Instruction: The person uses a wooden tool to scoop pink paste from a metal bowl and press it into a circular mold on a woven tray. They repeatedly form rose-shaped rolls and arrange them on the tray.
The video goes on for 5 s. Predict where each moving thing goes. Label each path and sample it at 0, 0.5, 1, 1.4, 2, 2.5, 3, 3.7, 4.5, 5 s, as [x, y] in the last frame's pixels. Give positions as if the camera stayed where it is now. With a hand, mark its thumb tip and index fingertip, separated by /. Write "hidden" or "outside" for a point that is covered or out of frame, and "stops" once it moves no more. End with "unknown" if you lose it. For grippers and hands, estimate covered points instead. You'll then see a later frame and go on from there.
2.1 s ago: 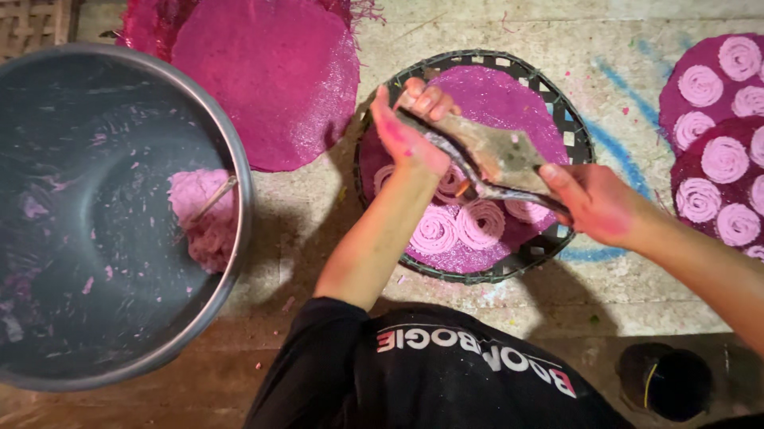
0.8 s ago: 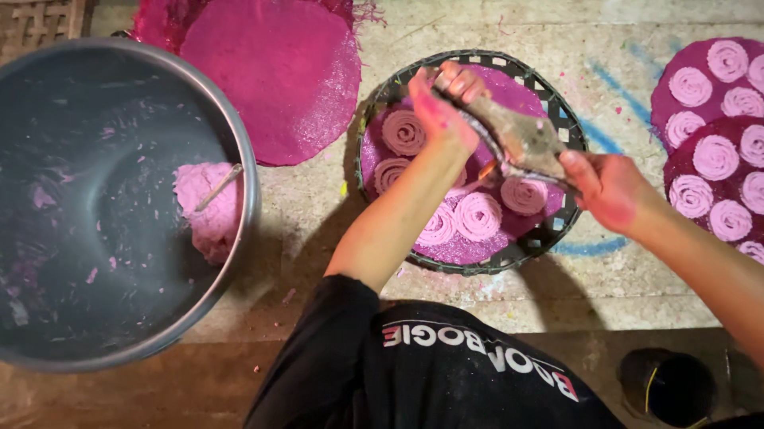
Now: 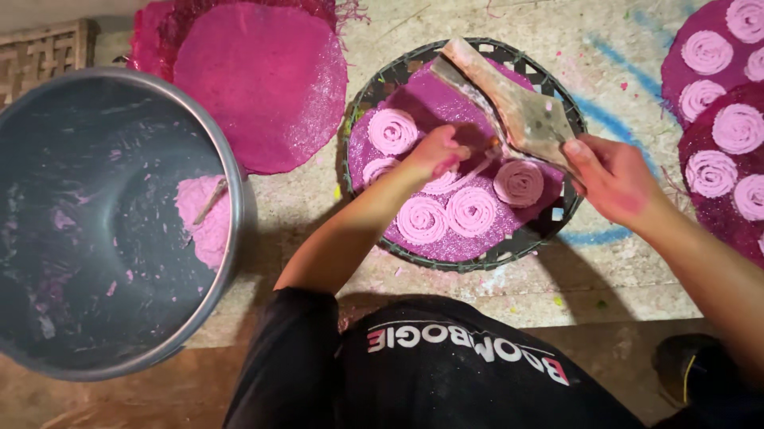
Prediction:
wooden dough press: [523, 117] [543, 124] [604, 168] [620, 176] outside outside outside outside outside outside
wooden-handled dough spatula: [210, 203] [210, 203] [210, 203] [210, 203] [210, 203] [210, 203] [210, 203] [174, 183] hidden hidden
left hand: [468, 153]/[465, 128] [448, 146]/[443, 130] [432, 151]/[436, 149] [427, 153]/[444, 144] outside outside outside outside outside outside
right hand: [570, 147]/[573, 178] [586, 163]/[567, 192] [641, 225]/[589, 219] [656, 239]/[596, 226] outside/[471, 396] outside [15, 327]/outside [153, 203]/[155, 192] [195, 306]/[206, 291] [178, 225]/[183, 216]

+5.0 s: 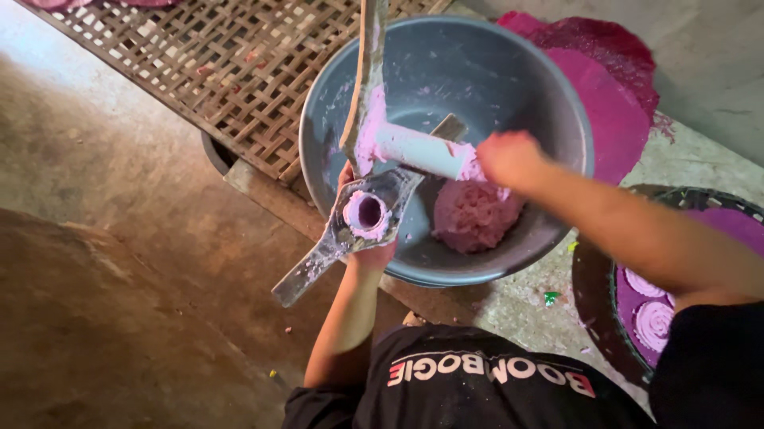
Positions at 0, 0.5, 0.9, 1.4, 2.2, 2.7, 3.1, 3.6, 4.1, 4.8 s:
wooden dough press: [368, 179] [360, 171] [364, 156] [443, 194] [424, 178] [410, 166] [432, 177] [384, 127] [365, 124] [653, 280]
wooden-handled dough spatula: hidden hidden [527, 184] [546, 196] [477, 202] [480, 164] [537, 204] [425, 185] [433, 189] [503, 128]
left hand: [381, 197]/[358, 160] [380, 191]/[355, 156] [377, 164]/[365, 132] [463, 229]/[458, 189] [437, 201]/[419, 138] [413, 183]/[400, 128] [448, 198]/[450, 155] [401, 138]/[368, 105] [385, 159]/[320, 95] [563, 307]/[591, 261]
right hand: [494, 164]/[496, 161] [476, 178]/[477, 177] [568, 186]/[548, 197] [504, 231]/[489, 212] [577, 237]/[555, 217] [613, 223]/[582, 188] [479, 221]/[472, 202] [464, 224]/[446, 182] [468, 213]/[453, 182] outside

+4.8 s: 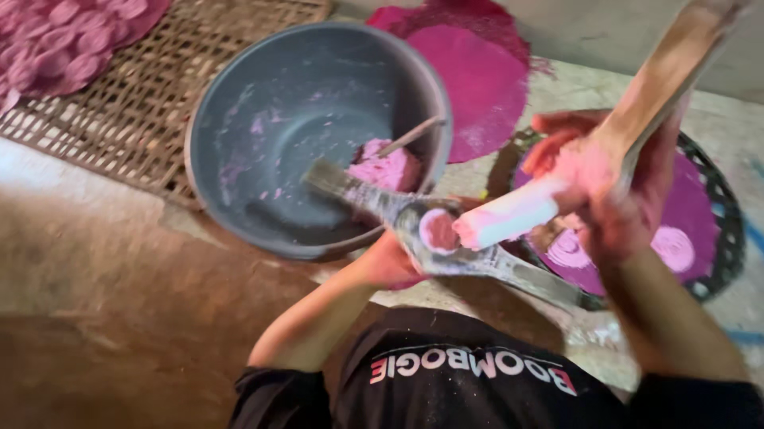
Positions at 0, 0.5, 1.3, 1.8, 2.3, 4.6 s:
wooden dough press: [507, 220] [543, 269] outside [762, 161] [639, 156] outside
round woven tray with purple liner: [627, 214] [627, 214] [577, 172] [564, 187] [554, 170] [554, 170]
left hand: [458, 267]/[469, 216] [543, 302]/[556, 262] [486, 229]/[475, 199] [514, 95]/[515, 84] [552, 94]/[581, 65] [417, 125]/[428, 115]
right hand: [608, 193]/[643, 84] [588, 307]/[609, 275] outside/[761, 223] [730, 224]/[698, 198] [713, 186]/[654, 227] outside/[720, 209]

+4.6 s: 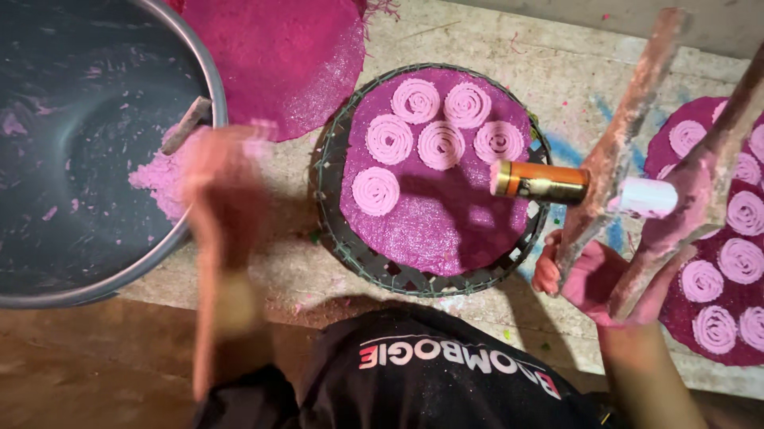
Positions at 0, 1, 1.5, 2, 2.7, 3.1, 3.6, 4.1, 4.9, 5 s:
wooden dough press: [645, 197] [470, 177] [451, 170] [453, 165] [459, 158] [471, 195] [466, 155] [467, 200] [508, 134] [504, 144]
left hand: [245, 157]/[258, 144] [351, 108]/[369, 96] [321, 99]/[351, 97] [330, 82]/[353, 85] [339, 66]/[359, 71] [349, 99]/[368, 112] [349, 57]/[371, 71] [351, 106]/[374, 111] unknown
right hand: [701, 251]/[573, 242] [525, 188]/[515, 228] [505, 194]/[498, 225] [509, 186]/[497, 218] [516, 179]/[501, 208] [531, 208]/[517, 250] [519, 179]/[504, 208] [526, 212]/[516, 255] [590, 173]/[546, 221] [596, 184]/[549, 228]

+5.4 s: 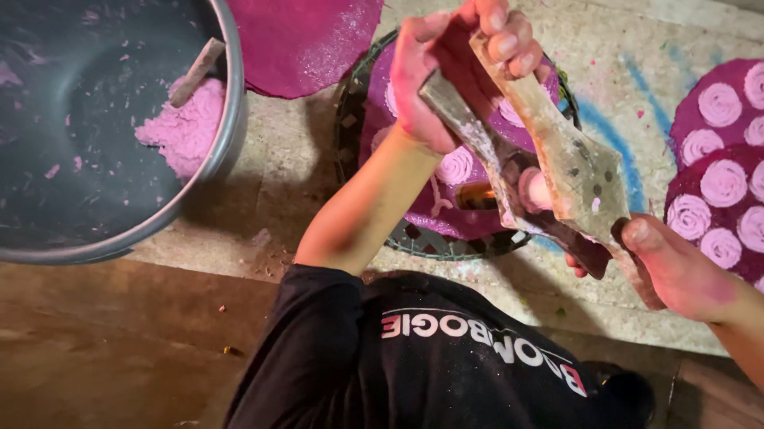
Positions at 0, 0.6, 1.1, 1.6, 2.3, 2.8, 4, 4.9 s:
wooden dough press: [555, 181] [483, 200] [303, 233] [316, 212] [320, 212] [318, 215] [272, 247] [89, 401]
left hand: [436, 11]/[481, 41] [387, 128]/[446, 75] [135, 233]/[154, 207] [164, 199]/[178, 174] [174, 204]/[186, 182] [174, 208]/[181, 179] [107, 263]/[118, 225] outside
right hand: [637, 222]/[598, 263] [547, 233]/[501, 245] [464, 215]/[470, 207] [512, 187]/[518, 180] [495, 154]/[490, 146] [481, 162]/[477, 152] [501, 168]/[486, 153] [131, 234]/[114, 204]

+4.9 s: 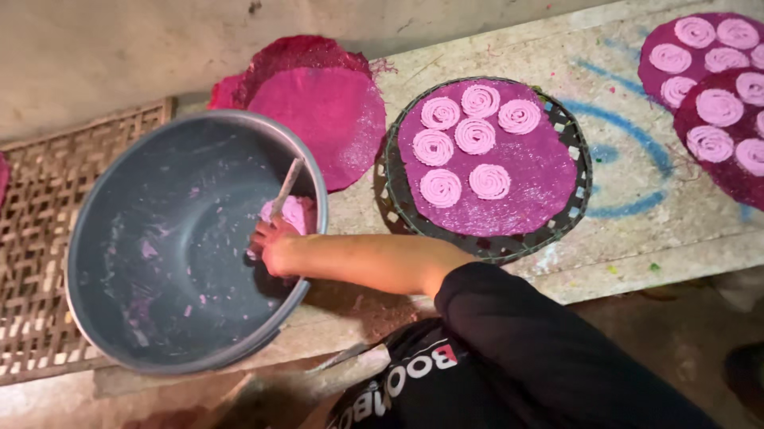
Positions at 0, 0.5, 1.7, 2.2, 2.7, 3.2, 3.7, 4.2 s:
wooden dough press: [286, 393] [293, 387] [400, 253] [520, 108] [491, 124] [489, 119] [486, 120] [464, 110]
left hand: [141, 387]/[142, 362] [137, 385]/[132, 371] [263, 268]/[286, 211] [400, 85]/[410, 80] [384, 111]/[401, 109] [372, 111]/[393, 108] [363, 109]/[386, 104] [344, 95]/[370, 90]
right hand: [278, 280]/[263, 262] [415, 167]/[415, 139] [481, 253]/[454, 253] [585, 107]/[593, 148] [535, 116]/[558, 153] [540, 111]/[566, 140] [541, 113]/[558, 151] [515, 108]/[535, 138]

